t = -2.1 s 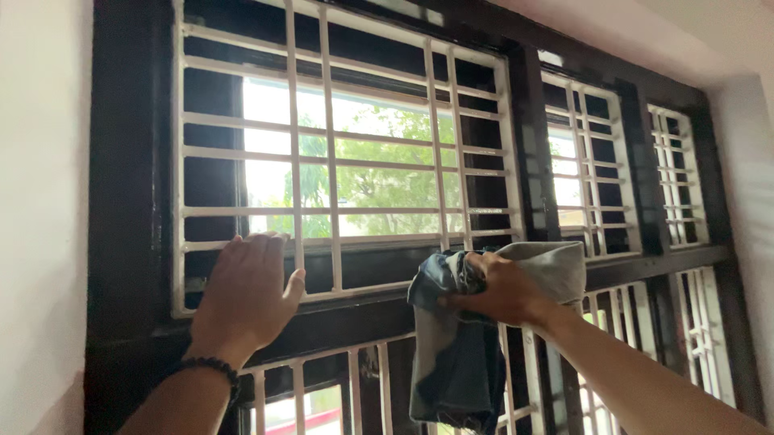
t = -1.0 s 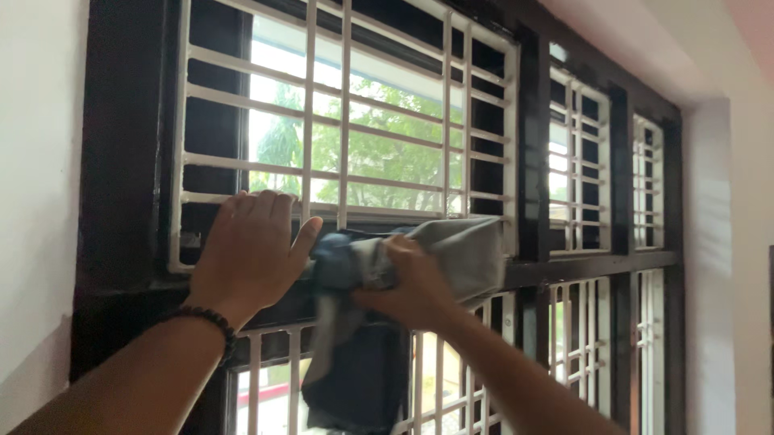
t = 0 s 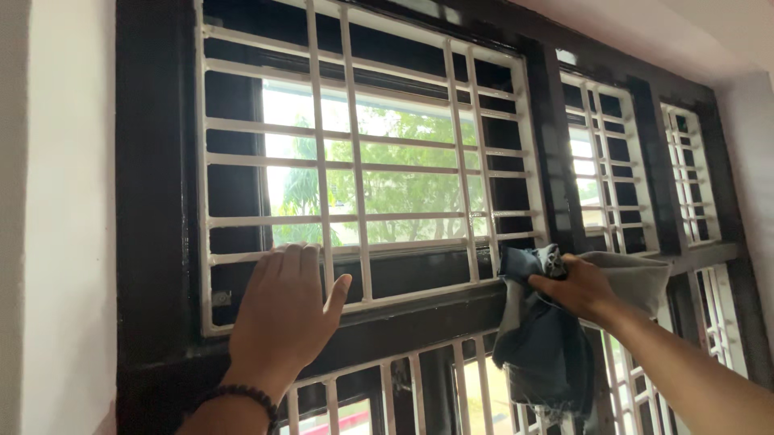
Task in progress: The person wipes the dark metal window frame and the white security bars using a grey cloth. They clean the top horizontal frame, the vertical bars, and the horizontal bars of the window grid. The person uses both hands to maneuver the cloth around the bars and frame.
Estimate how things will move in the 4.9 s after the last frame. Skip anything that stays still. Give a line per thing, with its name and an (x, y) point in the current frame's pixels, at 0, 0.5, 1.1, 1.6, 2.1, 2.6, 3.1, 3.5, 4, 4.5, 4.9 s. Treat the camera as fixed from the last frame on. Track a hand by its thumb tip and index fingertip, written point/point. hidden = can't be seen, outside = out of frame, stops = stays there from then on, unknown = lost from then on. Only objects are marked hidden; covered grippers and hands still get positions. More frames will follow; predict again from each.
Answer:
grey and blue denim cloth: (556, 326) (425, 343) (360, 356) (344, 342) (327, 310) (325, 334) (464, 344) (478, 346) (349, 340) (348, 343) (422, 325)
left hand: (349, 278)/(315, 253) (337, 268)/(314, 260) (278, 263)/(280, 255) (215, 253)/(216, 258) (214, 249)/(215, 254) (214, 251)/(215, 256) (212, 249)/(211, 258) (211, 250)/(210, 257) (213, 250)/(214, 260) (211, 249)/(213, 259) (256, 268)/(221, 269)
right hand: (532, 281)/(550, 277) (402, 316)/(430, 300) (344, 316)/(375, 304) (335, 342)/(350, 285) (159, 381)/(191, 336) (257, 353)/(282, 310) (431, 291)/(451, 284) (440, 287)/(467, 270) (248, 356)/(284, 318) (247, 354)/(280, 300) (386, 300)/(406, 290)

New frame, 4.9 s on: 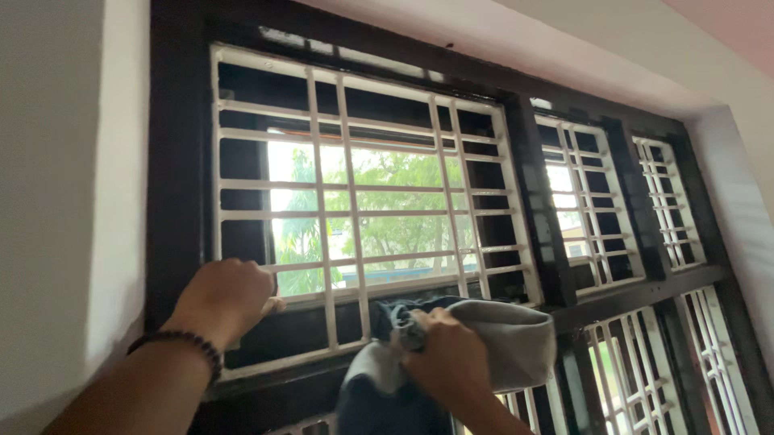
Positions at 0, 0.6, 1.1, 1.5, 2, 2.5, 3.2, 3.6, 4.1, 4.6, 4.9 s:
grey and blue denim cloth: (429, 356) (543, 336) (544, 335) (546, 336) (519, 346) (483, 399) outside outside outside (466, 422) (418, 373)
left hand: (281, 313)/(250, 316) (339, 285)/(322, 293) (396, 300)/(380, 276) (401, 312)/(389, 276) (414, 302)/(393, 271) (415, 315)/(388, 295) (417, 315)/(392, 295) (417, 324)/(391, 307) (451, 328)/(424, 323) (479, 306)/(449, 306) (406, 269)/(403, 262)
right hand: (396, 335)/(413, 324) (511, 304)/(524, 303) (519, 302)/(529, 294) (519, 303)/(530, 299) (502, 333)/(506, 301) (481, 369)/(493, 388) outside outside (465, 420)/(485, 360) (463, 409)/(511, 343) (417, 431)/(488, 343)

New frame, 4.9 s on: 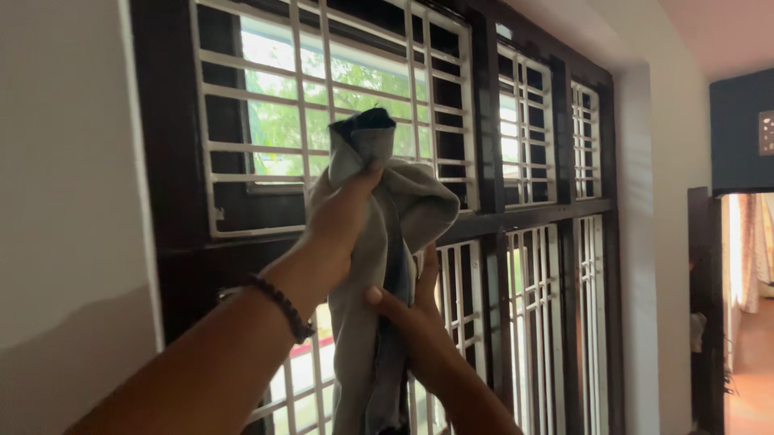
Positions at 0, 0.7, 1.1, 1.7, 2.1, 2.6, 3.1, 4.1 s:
grey and blue denim cloth: (375, 254) (410, 243) (256, 334) (242, 201) (241, 132) (244, 5) outside outside
left hand: (374, 166)/(371, 163) (250, 177)/(254, 181) (250, 189)/(246, 192) (262, 31)/outside outside outside outside outside
right hand: (373, 289)/(432, 239) (361, 282)/(443, 269) (265, 393)/(278, 334) (190, 99)/(217, 89) (227, 188)/(230, 146) (200, 34)/outside outside outside

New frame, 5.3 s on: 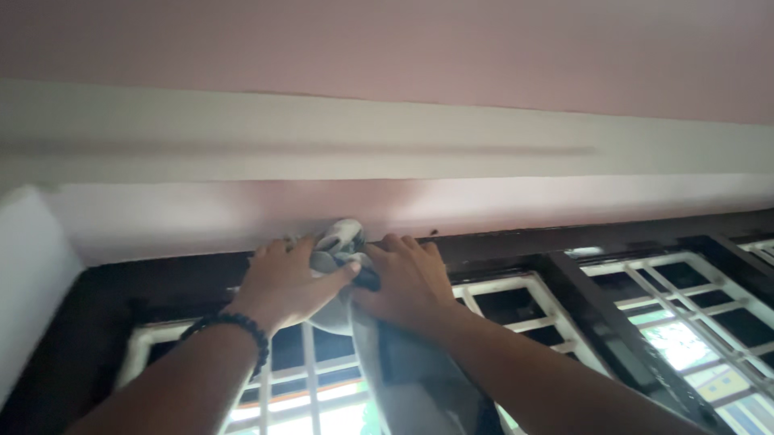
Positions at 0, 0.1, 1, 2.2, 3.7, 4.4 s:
grey and blue denim cloth: (375, 326) (389, 330) (406, 310) (379, 327) (464, 344) (424, 351)
left hand: (356, 272)/(314, 242) (362, 267)/(320, 240) (306, 273)/(273, 265) (283, 273)/(273, 275) (374, 260)/(349, 236) (352, 258)/(328, 269)
right hand: (354, 296)/(364, 255) (363, 291)/(374, 249) (374, 299)/(375, 254) (341, 281)/(341, 242) (409, 270)/(409, 238) (390, 254)/(375, 235)

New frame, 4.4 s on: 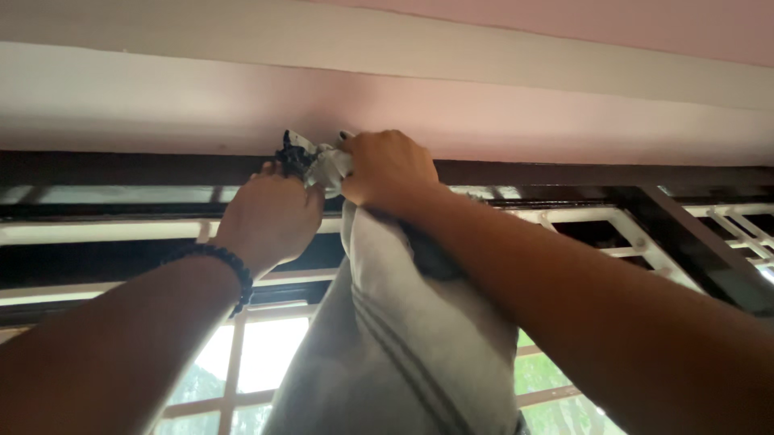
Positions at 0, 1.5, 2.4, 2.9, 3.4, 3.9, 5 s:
grey and blue denim cloth: (393, 296) (536, 289) (543, 293) (537, 292) (538, 285) (598, 276) (613, 266)
left hand: (315, 188)/(291, 201) (404, 209)/(363, 155) (404, 205)/(363, 156) (402, 208)/(370, 159) (399, 211)/(378, 170) (442, 202)/(416, 163) (435, 201)/(420, 159)
right hand: (358, 184)/(344, 163) (465, 190)/(444, 150) (463, 196)/(451, 155) (463, 198)/(449, 156) (475, 195)/(459, 159) (545, 196)/(528, 169) (562, 193)/(545, 157)

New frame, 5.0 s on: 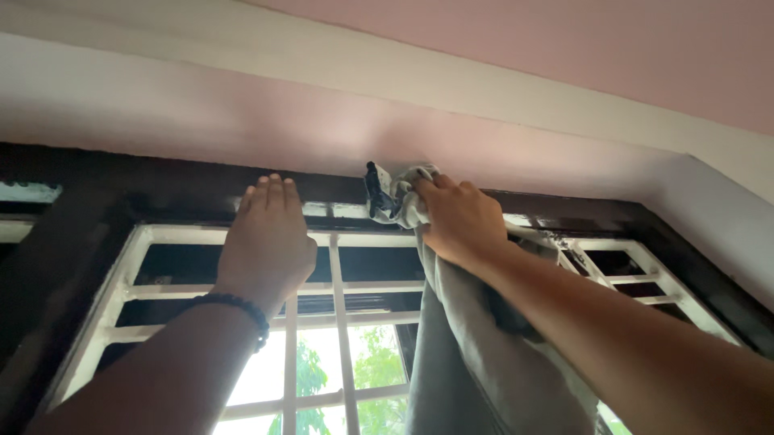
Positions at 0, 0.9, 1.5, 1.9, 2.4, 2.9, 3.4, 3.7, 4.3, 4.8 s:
grey and blue denim cloth: (472, 308) (447, 281) (414, 269) (476, 271) (464, 267) (497, 272) (562, 287) (620, 292) (663, 298) (694, 330)
left hand: (291, 225)/(282, 178) (258, 228)/(250, 172) (294, 213)/(266, 180) (316, 214)/(296, 185) (317, 219)/(296, 183) (334, 229)/(309, 192) (339, 229)/(321, 191) (383, 228)/(364, 189) (439, 236)/(407, 190) (452, 241)/(420, 192)
right hand: (430, 227)/(418, 187) (415, 221)/(399, 169) (383, 202)/(358, 170) (433, 207)/(410, 174) (423, 217)/(401, 180) (472, 225)/(449, 190) (519, 222)/(499, 196) (574, 228)/(547, 196) (619, 235)/(593, 202) (644, 271)/(634, 238)

